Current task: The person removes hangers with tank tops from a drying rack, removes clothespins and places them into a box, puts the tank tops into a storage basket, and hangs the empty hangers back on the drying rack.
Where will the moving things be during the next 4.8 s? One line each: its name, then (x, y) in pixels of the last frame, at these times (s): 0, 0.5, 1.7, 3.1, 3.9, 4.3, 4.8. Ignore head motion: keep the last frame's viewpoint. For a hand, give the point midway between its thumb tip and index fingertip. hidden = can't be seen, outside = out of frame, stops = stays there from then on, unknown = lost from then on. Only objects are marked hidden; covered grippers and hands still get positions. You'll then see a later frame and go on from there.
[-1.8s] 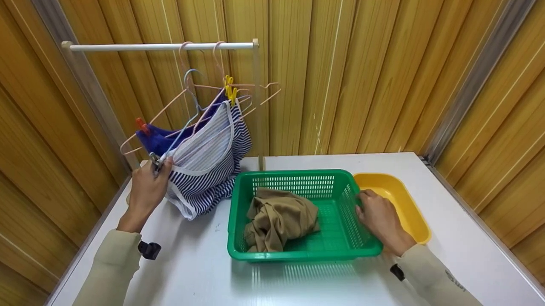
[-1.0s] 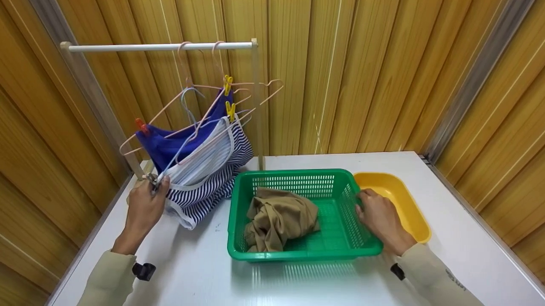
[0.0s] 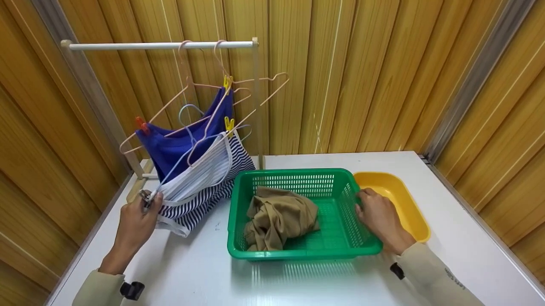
navy and white striped tank top: (203, 185) (199, 193) (196, 201) (202, 196) (211, 175) (231, 168) (250, 161)
light blue wire hanger: (194, 148) (193, 157) (189, 168) (207, 163) (216, 140) (239, 126) (272, 113)
yellow plastic clothespin: (230, 126) (225, 140) (220, 146) (246, 140) (261, 112) (287, 100) (323, 90)
silver metal clothespin: (146, 198) (144, 208) (141, 222) (149, 222) (156, 203) (174, 187) (200, 169)
left hand: (164, 202) (162, 214) (157, 226) (166, 221) (174, 203) (192, 187) (219, 172)

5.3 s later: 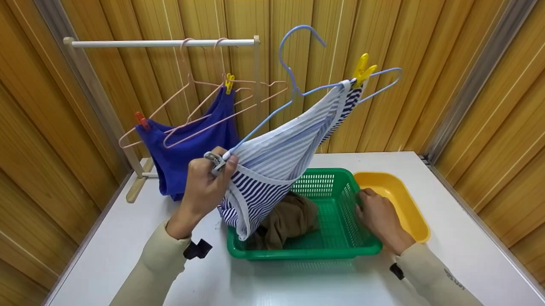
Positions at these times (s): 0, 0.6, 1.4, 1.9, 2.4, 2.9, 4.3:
navy and white striped tank top: (277, 162) (284, 192) (279, 201) stops
light blue wire hanger: (296, 100) (299, 138) (288, 157) (292, 168) (293, 172) (294, 172) (298, 173)
yellow plastic clothespin: (364, 71) (349, 126) (324, 147) (324, 159) (325, 165) (325, 165) (331, 171)
silver metal clothespin: (214, 161) (227, 177) (229, 194) (232, 201) (234, 203) stops
left hand: (236, 167) (245, 183) (243, 201) (244, 209) (245, 211) stops
right hand: (360, 202) (360, 202) (361, 201) (360, 201) (362, 195) (352, 167) (337, 175)

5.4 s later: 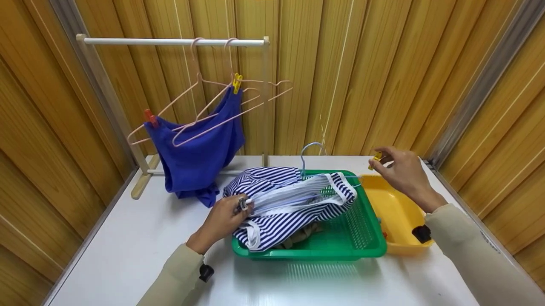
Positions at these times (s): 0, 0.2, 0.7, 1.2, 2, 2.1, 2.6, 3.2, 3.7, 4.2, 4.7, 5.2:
navy and white striped tank top: (284, 206) (285, 205) (285, 206) (284, 206) (285, 206) (285, 206) (280, 212) (275, 228) (274, 229) (275, 228) (279, 221) (281, 210)
light blue wire hanger: (304, 175) (304, 175) (304, 175) (303, 174) (306, 175) (306, 176) (306, 172) (306, 175) (307, 175) (308, 175) (307, 176) (307, 162)
yellow plastic clothespin: (376, 160) (392, 174) (395, 207) (385, 232) (385, 232) (385, 232) (385, 232) (385, 232) (385, 232) (385, 232) (385, 232) hidden
silver metal clothespin: (242, 204) (242, 205) (242, 205) (242, 205) (242, 205) (242, 205) (242, 205) (243, 205) (244, 203) (245, 202) (253, 190) (286, 179)
right hand: (375, 161) (388, 177) (395, 209) (393, 206) (346, 199) (336, 199) (285, 201) (252, 201) (248, 203) (251, 203) (257, 193) (287, 185)

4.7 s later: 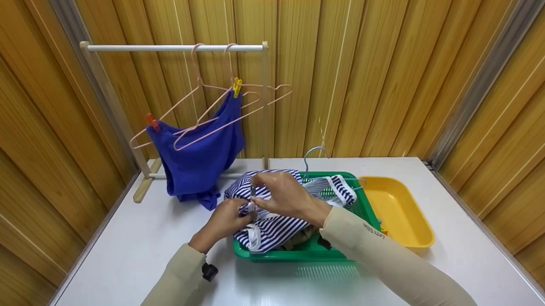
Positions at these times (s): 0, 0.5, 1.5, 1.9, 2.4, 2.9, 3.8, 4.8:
navy and white striped tank top: (279, 223) (281, 212) (286, 209) stops
light blue wire hanger: (307, 178) (306, 164) (307, 178) (308, 178) (308, 178) (308, 178) (308, 179) (311, 183)
silver metal clothespin: (253, 192) (284, 181) (370, 179) (382, 190) (380, 201) hidden hidden hidden
right hand: (257, 195) (285, 187) (372, 182) (385, 192) (386, 205) (383, 198) (340, 184) (347, 185)

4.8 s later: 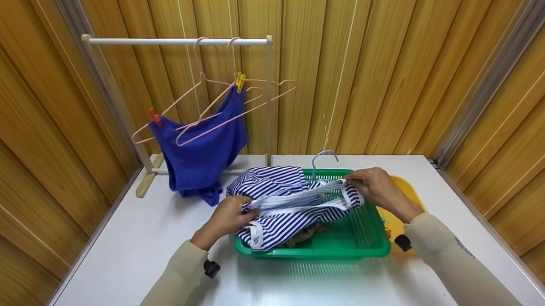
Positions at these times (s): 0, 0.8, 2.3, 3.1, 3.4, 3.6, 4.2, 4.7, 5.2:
left hand: (259, 215) (260, 213) (236, 216) (236, 217) (237, 218) (237, 218) (237, 218) (243, 200) (275, 194)
right hand: (351, 183) (356, 180) (366, 184) (380, 194) (379, 197) (377, 196) stops

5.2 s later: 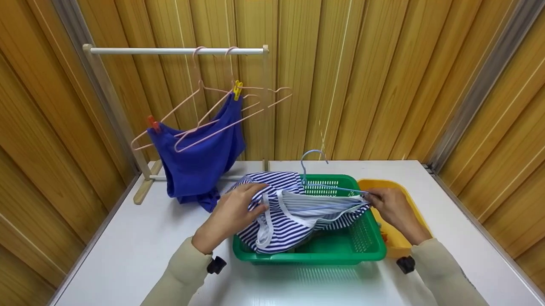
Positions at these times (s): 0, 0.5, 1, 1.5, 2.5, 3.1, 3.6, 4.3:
navy and white striped tank top: (290, 211) (291, 210) (289, 211) (283, 210) (278, 211) stops
left hand: (272, 198) (277, 203) (264, 198) (247, 200) (230, 230) (237, 214) (256, 209) (249, 204)

